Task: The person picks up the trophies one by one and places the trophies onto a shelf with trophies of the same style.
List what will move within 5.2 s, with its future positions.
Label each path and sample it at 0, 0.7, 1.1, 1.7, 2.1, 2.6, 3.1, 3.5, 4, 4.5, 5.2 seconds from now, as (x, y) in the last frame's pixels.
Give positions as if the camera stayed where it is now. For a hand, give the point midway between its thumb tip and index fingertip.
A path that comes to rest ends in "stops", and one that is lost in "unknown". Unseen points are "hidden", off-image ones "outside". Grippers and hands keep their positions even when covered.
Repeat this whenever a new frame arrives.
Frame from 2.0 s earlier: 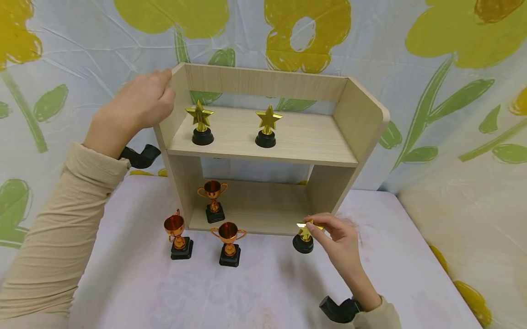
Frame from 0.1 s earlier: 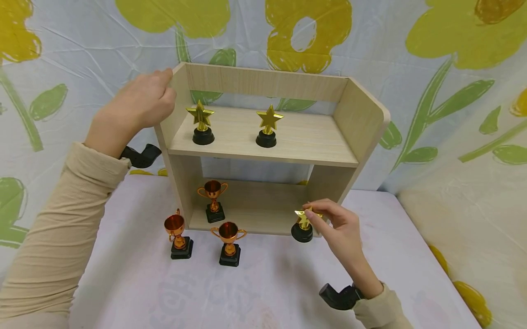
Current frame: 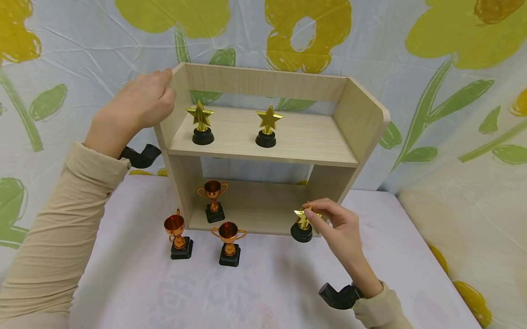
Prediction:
gold star trophy: (304, 224) (305, 218) (306, 215) (308, 211) (309, 207) (310, 203) (311, 199) (315, 195) (317, 190) (319, 185) (319, 178)
right hand: (314, 212) (317, 206) (318, 202) (320, 197) (322, 195) (323, 189) (324, 185) (329, 180) (332, 174) (333, 169) (332, 161)

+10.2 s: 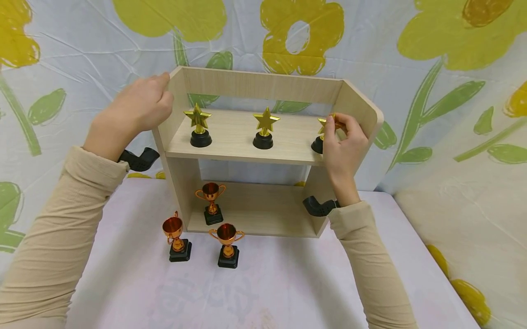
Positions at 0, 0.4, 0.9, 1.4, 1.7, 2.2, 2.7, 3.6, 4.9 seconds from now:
right hand: (340, 116) (341, 116) (341, 113) (342, 117) (340, 127) (338, 145) (331, 166) (310, 186) (271, 200)

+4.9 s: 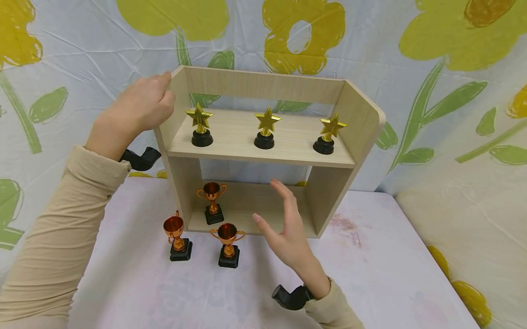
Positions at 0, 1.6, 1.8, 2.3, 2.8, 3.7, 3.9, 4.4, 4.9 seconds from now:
right hand: (270, 199) (241, 217) (238, 219) (235, 225) (234, 228) stops

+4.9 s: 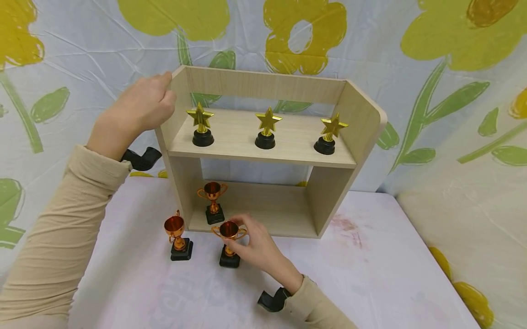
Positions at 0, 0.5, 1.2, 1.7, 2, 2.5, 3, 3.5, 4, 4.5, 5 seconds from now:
bronze cup trophy: (230, 244) (232, 241) (234, 236) (236, 233) (238, 228) (239, 227) (241, 222) (244, 215) (247, 212) (251, 209) (254, 208)
right hand: (236, 232) (238, 228) (241, 222) (242, 219) (245, 215) (245, 213) (248, 209) (254, 204) (259, 201) (264, 197) (265, 196)

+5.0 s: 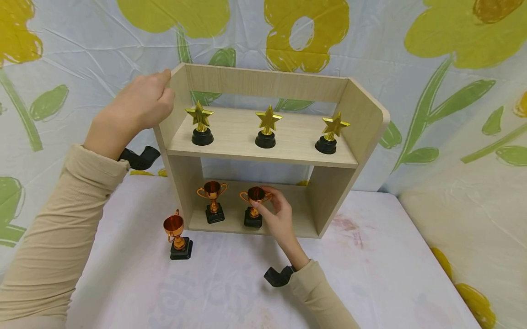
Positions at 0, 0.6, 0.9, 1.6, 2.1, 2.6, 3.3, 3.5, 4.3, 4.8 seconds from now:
right hand: (266, 196) (266, 196) (266, 195) (267, 195) (267, 194) (267, 193) (269, 192) (270, 192) (273, 187) (271, 187)

